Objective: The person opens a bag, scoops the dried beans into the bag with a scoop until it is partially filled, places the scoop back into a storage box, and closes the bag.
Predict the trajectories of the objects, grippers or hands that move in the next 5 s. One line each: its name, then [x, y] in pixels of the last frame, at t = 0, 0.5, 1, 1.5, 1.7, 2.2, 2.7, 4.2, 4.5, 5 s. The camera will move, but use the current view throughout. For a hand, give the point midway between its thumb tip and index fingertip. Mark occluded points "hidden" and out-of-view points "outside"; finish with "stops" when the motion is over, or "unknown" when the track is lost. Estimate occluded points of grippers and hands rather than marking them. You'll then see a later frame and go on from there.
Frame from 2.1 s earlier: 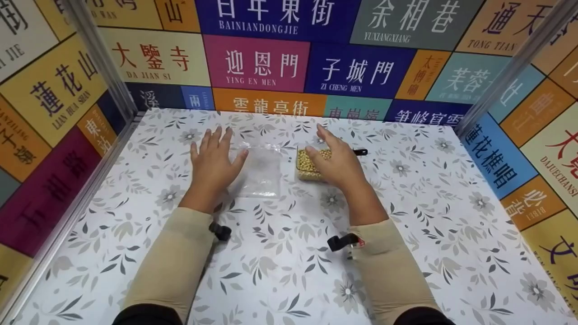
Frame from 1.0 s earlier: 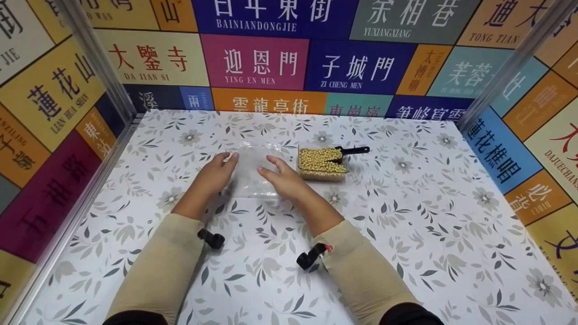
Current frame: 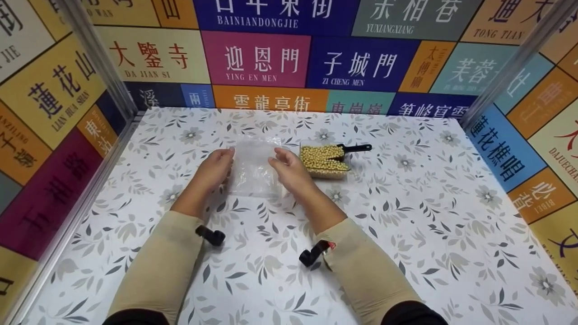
clear plastic zip bag: [254, 168] [254, 160] [256, 161] [263, 156] [275, 155] [298, 152] [307, 154] [308, 164] [309, 166] [304, 168]
left hand: [237, 146] [238, 149] [241, 149] [248, 142] [259, 142] [283, 139] [293, 137] [303, 132] [309, 130] [308, 128]
right hand: [278, 149] [283, 146] [285, 146] [293, 143] [303, 141] [327, 138] [336, 138] [328, 130] [325, 125] [318, 127]

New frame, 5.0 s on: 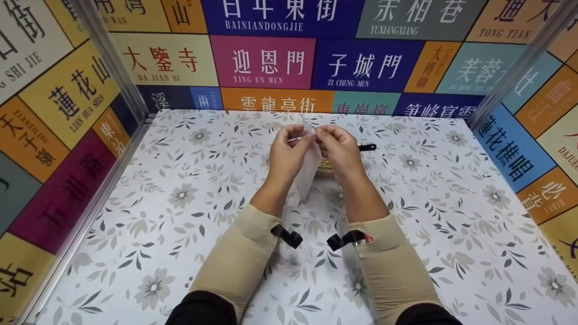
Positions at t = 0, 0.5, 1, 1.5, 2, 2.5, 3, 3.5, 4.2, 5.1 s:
clear plastic zip bag: [308, 166] [306, 167] [305, 168] [305, 169] [310, 171] [305, 171] [306, 161] [306, 152] [299, 157] [308, 155]
left hand: [312, 127] [312, 127] [313, 130] [314, 135] [318, 141] [317, 142] [313, 141] [304, 137] [297, 134] [312, 138]
right hand: [322, 126] [318, 129] [316, 130] [314, 134] [316, 138] [318, 140] [322, 140] [331, 139] [337, 135] [336, 129]

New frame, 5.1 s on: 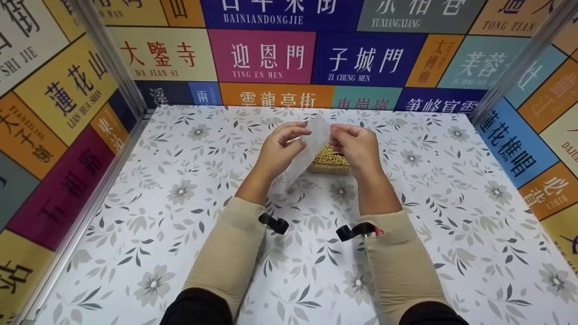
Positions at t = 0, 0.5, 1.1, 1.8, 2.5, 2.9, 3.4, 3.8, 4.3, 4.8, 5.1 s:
black plastic scoop: [368, 143] [368, 143] [368, 143] [368, 143] [368, 143] [341, 147] stops
right hand: [337, 124] [336, 124] [335, 124] [354, 119] [365, 131] [360, 138] stops

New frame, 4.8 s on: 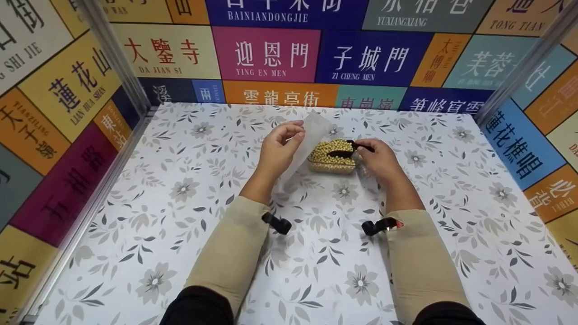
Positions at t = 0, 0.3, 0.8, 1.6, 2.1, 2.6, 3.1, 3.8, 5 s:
clear plastic zip bag: [305, 146] [304, 146] [303, 144] [302, 144] [300, 143] [299, 142] [299, 141] [298, 141] [295, 139]
black plastic scoop: [344, 147] [344, 147] [345, 141] [345, 136] [346, 131] [348, 120] [339, 112] [327, 109] [355, 132]
left hand: [310, 129] [309, 129] [307, 127] [305, 126] [303, 126] [301, 126] [303, 126] [301, 124] [295, 119]
right hand: [362, 141] [362, 141] [363, 135] [364, 131] [367, 126] [369, 116] [359, 107] [344, 98] [376, 124]

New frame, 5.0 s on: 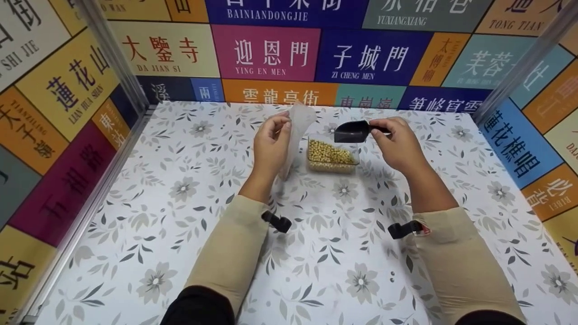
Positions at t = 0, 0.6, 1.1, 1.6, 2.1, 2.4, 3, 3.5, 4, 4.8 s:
black plastic scoop: [356, 132] [356, 152] [351, 154] [344, 153] [341, 153] [337, 154] [338, 153] [339, 153] [344, 147] [348, 125]
right hand: [376, 123] [374, 142] [366, 146] [357, 147] [353, 148] [348, 150] [350, 148] [355, 148] [363, 144] [368, 123]

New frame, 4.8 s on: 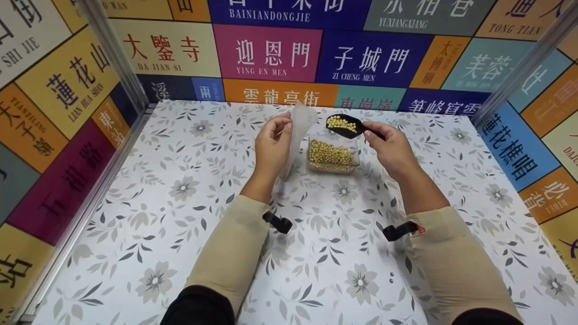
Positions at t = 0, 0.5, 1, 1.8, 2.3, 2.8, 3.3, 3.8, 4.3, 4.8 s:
black plastic scoop: [349, 126] [333, 107] [327, 105] [343, 108] [351, 129] [350, 142] [345, 146] [337, 147] [328, 151] [327, 151]
right hand: [369, 124] [356, 101] [345, 96] [363, 101] [370, 121] [364, 132] [358, 138] [351, 139] [341, 144] [341, 144]

